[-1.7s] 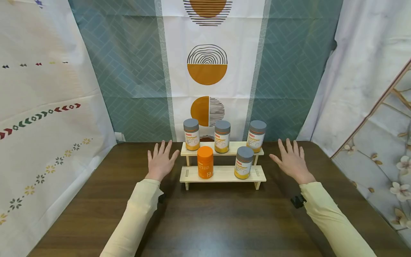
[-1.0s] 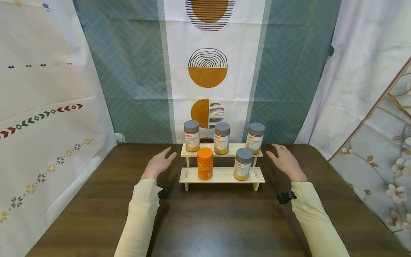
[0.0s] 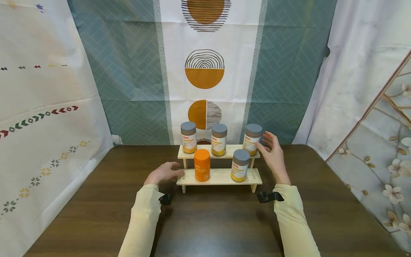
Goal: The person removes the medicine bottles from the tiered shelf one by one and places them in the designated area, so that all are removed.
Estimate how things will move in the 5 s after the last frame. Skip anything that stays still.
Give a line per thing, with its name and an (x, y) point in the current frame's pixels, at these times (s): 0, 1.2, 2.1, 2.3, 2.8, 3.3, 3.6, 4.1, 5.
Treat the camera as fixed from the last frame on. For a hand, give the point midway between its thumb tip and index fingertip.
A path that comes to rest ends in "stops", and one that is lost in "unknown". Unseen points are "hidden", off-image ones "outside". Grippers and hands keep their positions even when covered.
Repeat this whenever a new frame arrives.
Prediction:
grey-capped medicine bottle with white and yellow label: (252, 140) (253, 139) (270, 139) (274, 140) (274, 146) (275, 153) (275, 157) (272, 164) (273, 164)
right hand: (260, 137) (253, 139) (271, 139) (274, 140) (274, 147) (276, 154) (276, 157) (273, 164) (275, 165)

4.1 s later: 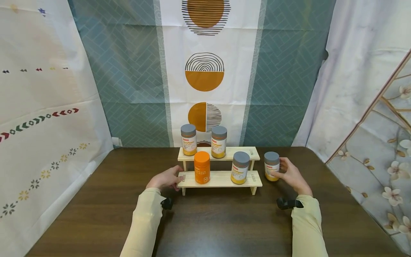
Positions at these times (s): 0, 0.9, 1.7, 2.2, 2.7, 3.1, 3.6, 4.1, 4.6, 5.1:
right hand: (273, 166) (275, 167) (270, 161) (271, 161) (274, 161) (276, 155) (264, 145) (241, 142) (231, 139) (220, 135)

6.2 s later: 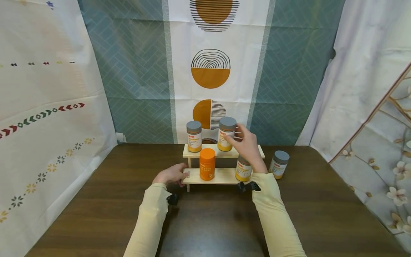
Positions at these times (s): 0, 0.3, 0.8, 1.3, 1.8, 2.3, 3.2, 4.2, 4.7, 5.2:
grey-capped medicine bottle with white and yellow label: (227, 134) (230, 133) (250, 130) (269, 134) (275, 141) (296, 142) (311, 149) (300, 165) stops
right hand: (227, 130) (232, 127) (254, 125) (273, 130) (280, 137) (302, 139) (315, 146) (303, 162) stops

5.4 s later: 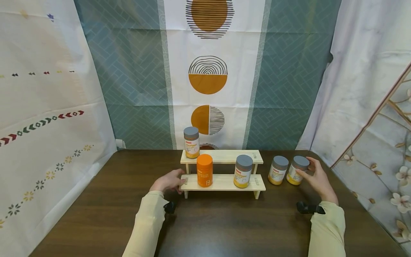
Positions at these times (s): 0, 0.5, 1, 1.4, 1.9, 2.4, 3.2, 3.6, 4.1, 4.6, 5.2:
grey-capped medicine bottle with white and yellow label: (191, 143) (191, 143) (191, 143) (191, 143) (191, 143) (191, 143) (191, 143) (193, 142) (193, 142) (196, 137) (204, 133)
right hand: (301, 164) (306, 158) (303, 145) (285, 142) (258, 141) (227, 136) (194, 135) (190, 138) (191, 138) (195, 133) (203, 128)

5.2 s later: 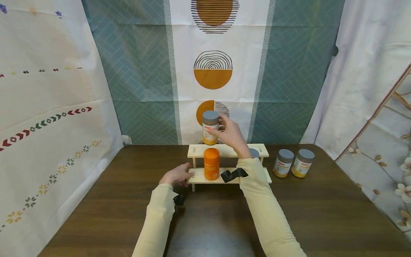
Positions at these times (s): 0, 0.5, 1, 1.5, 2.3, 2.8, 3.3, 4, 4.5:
grey-capped medicine bottle with white and yellow label: (211, 128) (222, 123) (245, 123) (263, 124) (280, 130) (283, 134) (291, 135) (302, 146) (308, 154)
right hand: (209, 123) (223, 119) (246, 120) (267, 121) (283, 126) (286, 130) (293, 130) (307, 142) (312, 150)

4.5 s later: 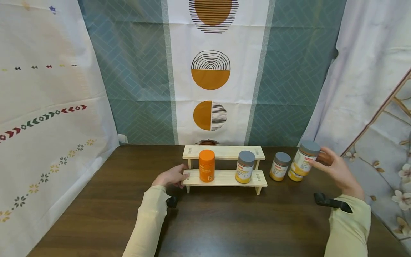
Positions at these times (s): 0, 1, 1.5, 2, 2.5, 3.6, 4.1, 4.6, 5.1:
grey-capped medicine bottle with white and yellow label: (305, 158) (299, 177) (297, 180) stops
right hand: (310, 154) (303, 172) (302, 175) (298, 175) (297, 173) (298, 152) (283, 149) (273, 149) (263, 151)

